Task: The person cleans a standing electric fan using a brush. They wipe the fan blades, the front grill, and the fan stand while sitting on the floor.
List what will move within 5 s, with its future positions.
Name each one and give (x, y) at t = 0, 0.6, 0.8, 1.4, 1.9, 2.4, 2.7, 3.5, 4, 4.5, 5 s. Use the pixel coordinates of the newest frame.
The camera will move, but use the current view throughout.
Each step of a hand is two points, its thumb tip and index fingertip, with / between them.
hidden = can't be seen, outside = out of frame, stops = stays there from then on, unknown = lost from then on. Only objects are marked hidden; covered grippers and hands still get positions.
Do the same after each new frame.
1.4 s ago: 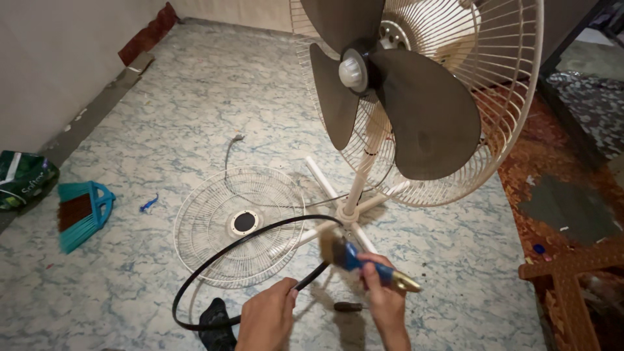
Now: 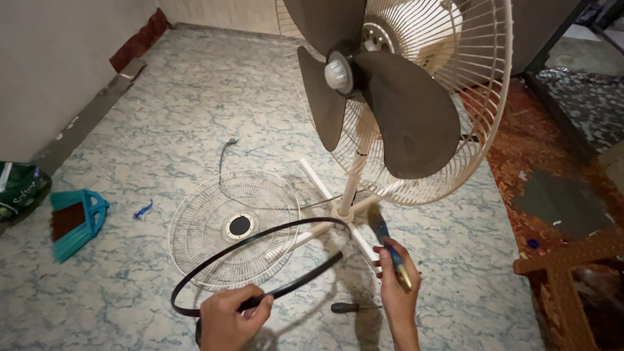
black plastic fan guard ring: (261, 266) (270, 262) (281, 270) (267, 272) (267, 273) (260, 277) (259, 275) (260, 276) (262, 274) (267, 267) (273, 263)
blue-handled paintbrush: (389, 248) (362, 246) (341, 256) (378, 273) (380, 283) (381, 281) (367, 297) (366, 297) (374, 295) stops
left hand: (270, 298)/(259, 299) (264, 305)/(260, 302) (322, 309)/(307, 306) (314, 300)/(302, 296) (312, 297)/(300, 294) (312, 296)/(301, 294) (314, 297)/(303, 296) (311, 295)/(302, 291) (310, 290)/(301, 288) (309, 289)/(297, 290) (305, 288)/(293, 291)
right hand: (384, 251)/(384, 240) (356, 260)/(358, 250) (332, 271)/(335, 260) (387, 274)/(374, 269) (385, 277)/(375, 275) (375, 279)/(371, 276) (366, 300)/(363, 298) (366, 301)/(360, 300) (374, 297)/(367, 293) (375, 303)/(366, 297) (379, 298)/(368, 292)

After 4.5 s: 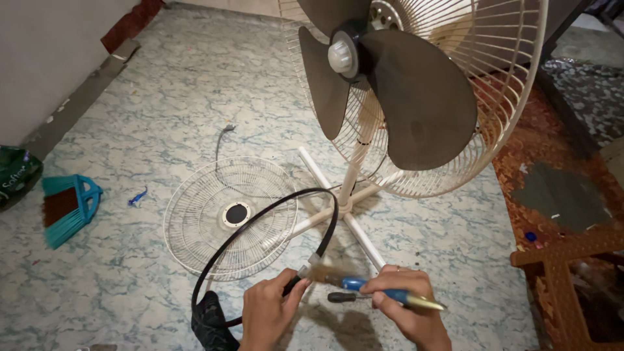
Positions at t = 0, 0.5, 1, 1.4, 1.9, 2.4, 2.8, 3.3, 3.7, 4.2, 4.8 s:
black plastic fan guard ring: (265, 257) (271, 253) (268, 250) (278, 252) (269, 256) (267, 257) (262, 257) (287, 253) (288, 255) (289, 249) (276, 250)
blue-handled paintbrush: (372, 288) (377, 286) (364, 277) (380, 263) (378, 266) (373, 266) (377, 261) (378, 251) (367, 253) (357, 260) (366, 267)
left hand: (307, 281)/(296, 281) (304, 279)/(291, 282) (295, 275)/(288, 279) (296, 279)/(288, 285) (296, 288)/(283, 295) (297, 287)/(280, 298) (295, 289)/(281, 295) (311, 310)/(297, 312) (309, 311)/(291, 315) (324, 291)/(322, 285) (302, 275)/(296, 286)
right hand: (375, 296)/(365, 289) (379, 291)/(367, 285) (369, 281)/(362, 279) (380, 269)/(372, 265) (382, 264)/(372, 265) (375, 260)/(365, 261) (380, 253)/(370, 254) (365, 247)/(369, 243) (360, 252)/(368, 247) (337, 261)/(352, 258) (363, 275)/(364, 278)

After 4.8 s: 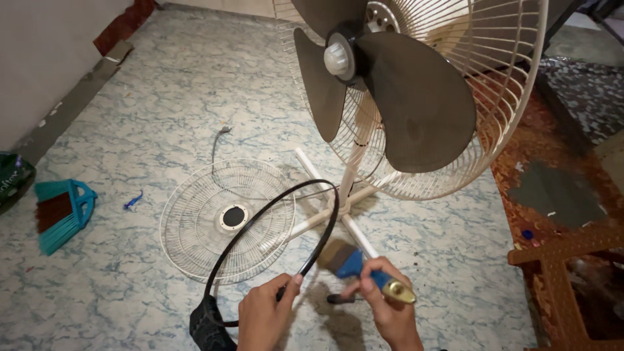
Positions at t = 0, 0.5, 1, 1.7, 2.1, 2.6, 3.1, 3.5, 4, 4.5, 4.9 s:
black plastic fan guard ring: (272, 253) (271, 255) (269, 254) (271, 255) (273, 254) (273, 257) (276, 256) (270, 258) (297, 250) (310, 249) (288, 256)
blue-handled paintbrush: (364, 270) (353, 279) (337, 302) (346, 293) (345, 293) (352, 289) (343, 310) (365, 279) (356, 280) (373, 279) (351, 289)
left hand: (299, 278)/(293, 289) (294, 291)/(294, 284) (276, 276)/(294, 279) (273, 272)/(295, 267) (276, 271)/(294, 263) (300, 273)/(300, 265) (294, 274)/(289, 253) (299, 284)/(288, 265) (289, 304)/(276, 309) (285, 300)/(279, 298) (303, 285)/(291, 301)
right hand: (361, 278)/(362, 281) (348, 278)/(346, 279) (306, 301)/(306, 278) (318, 289)/(314, 264) (320, 288)/(314, 269) (323, 289)/(321, 263) (309, 320)/(302, 292) (339, 274)/(341, 250) (338, 279)/(341, 240) (344, 270)/(337, 262) (318, 286)/(315, 281)

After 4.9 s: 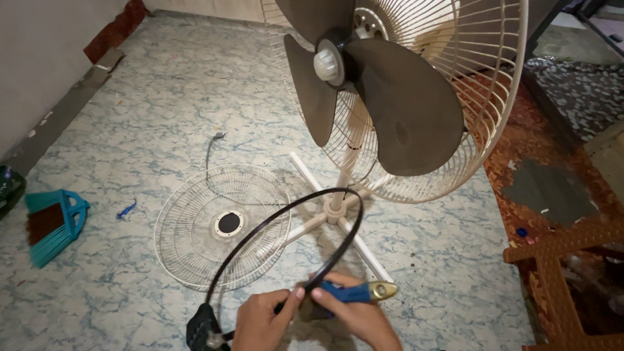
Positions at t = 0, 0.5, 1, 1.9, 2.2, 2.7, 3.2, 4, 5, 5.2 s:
black plastic fan guard ring: (285, 263) (260, 268) (234, 249) (202, 247) (214, 235) (229, 227) (234, 231) stops
blue-handled paintbrush: (348, 294) (377, 278) (393, 269) (340, 285) (335, 289) (330, 288) (325, 302) (344, 314) (353, 323) (357, 322)
left hand: (300, 292)/(288, 308) (292, 289)/(279, 300) (237, 279)/(233, 286) (249, 271)/(249, 271) (257, 271)/(260, 264) (261, 274)/(269, 250) (294, 271)/(287, 255) (343, 297)/(340, 297) (329, 301)/(325, 296) (334, 308)/(331, 289)
right hand: (315, 293)/(312, 287) (355, 263)/(359, 246) (367, 257)/(373, 240) (327, 284)/(328, 272) (319, 288)/(321, 277) (314, 288)/(317, 275) (311, 299)/(319, 294) (339, 316)/(349, 317) (347, 323)/(358, 327) (350, 323)/(358, 331)

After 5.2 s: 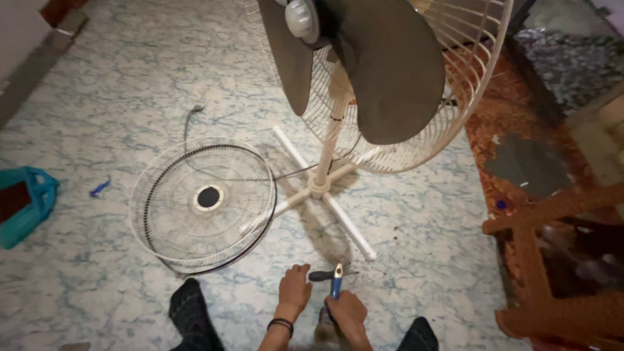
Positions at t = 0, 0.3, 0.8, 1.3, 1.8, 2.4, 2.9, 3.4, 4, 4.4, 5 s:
blue-handled paintbrush: (333, 294) (342, 292) (353, 274) (354, 262) (371, 240) (367, 252) (357, 249) (339, 264) (357, 245) (379, 243) (374, 237)
black-handled screwdriver: (327, 275) (326, 274) (321, 237) (314, 242) (325, 243) (322, 248) (323, 253) (319, 251) (357, 233) (318, 223) (320, 229)
left hand: (311, 283)/(309, 264) (314, 280)/(312, 269) (323, 242)/(321, 230) (311, 235)/(310, 229) (313, 228)/(317, 225) (313, 233)/(314, 226) (312, 231)/(314, 226) (310, 228)/(312, 226) (328, 249)/(327, 259) (298, 245)/(301, 248) (297, 246)/(299, 250)
right hand: (327, 296)/(335, 303) (334, 293)/(341, 301) (351, 267)/(355, 272) (351, 253)/(357, 264) (364, 230)/(366, 228) (361, 241)/(360, 244) (349, 244)/(350, 243) (325, 264)/(324, 262) (350, 240)/(347, 233) (373, 236)/(376, 230) (368, 238)/(371, 234)

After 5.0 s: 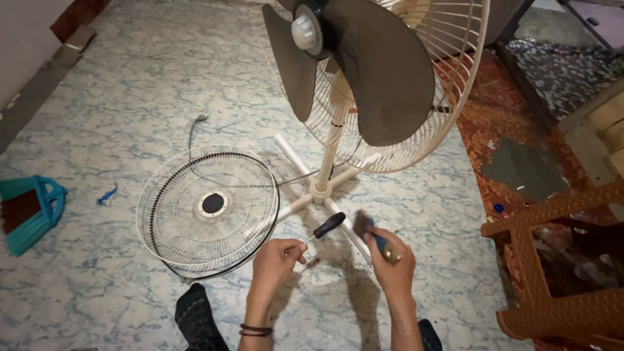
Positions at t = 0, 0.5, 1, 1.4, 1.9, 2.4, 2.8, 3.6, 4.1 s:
blue-handled paintbrush: (376, 238) (350, 253) (312, 271) (307, 273) (313, 261) (382, 230) (467, 177) (512, 132) (556, 95)
black-handled screwdriver: (325, 229) (228, 247) (228, 285) (239, 279) (235, 273) (225, 285) hidden hidden hidden
white standing fan with dark blades: (325, 39) (325, 39) (325, 39) (325, 39) (325, 39) (325, 39) (325, 39) (343, 50) (359, 64)
left hand: (303, 246)/(304, 251) (221, 267)/(225, 271) (221, 300)/(226, 308) (227, 298)/(227, 301) (236, 288)/(224, 283) (273, 220)/(269, 213) (269, 93)/(255, 89) (263, 68)/(248, 78) (264, 89)/(252, 89)
right hand: (371, 239)/(374, 235) (344, 250)/(345, 244) (306, 268)/(309, 263) (300, 272)/(302, 267) (305, 257)/(307, 254) (387, 209)/(378, 213) (462, 145)/(455, 139) (494, 117)/(504, 134) (531, 91)/(537, 91)

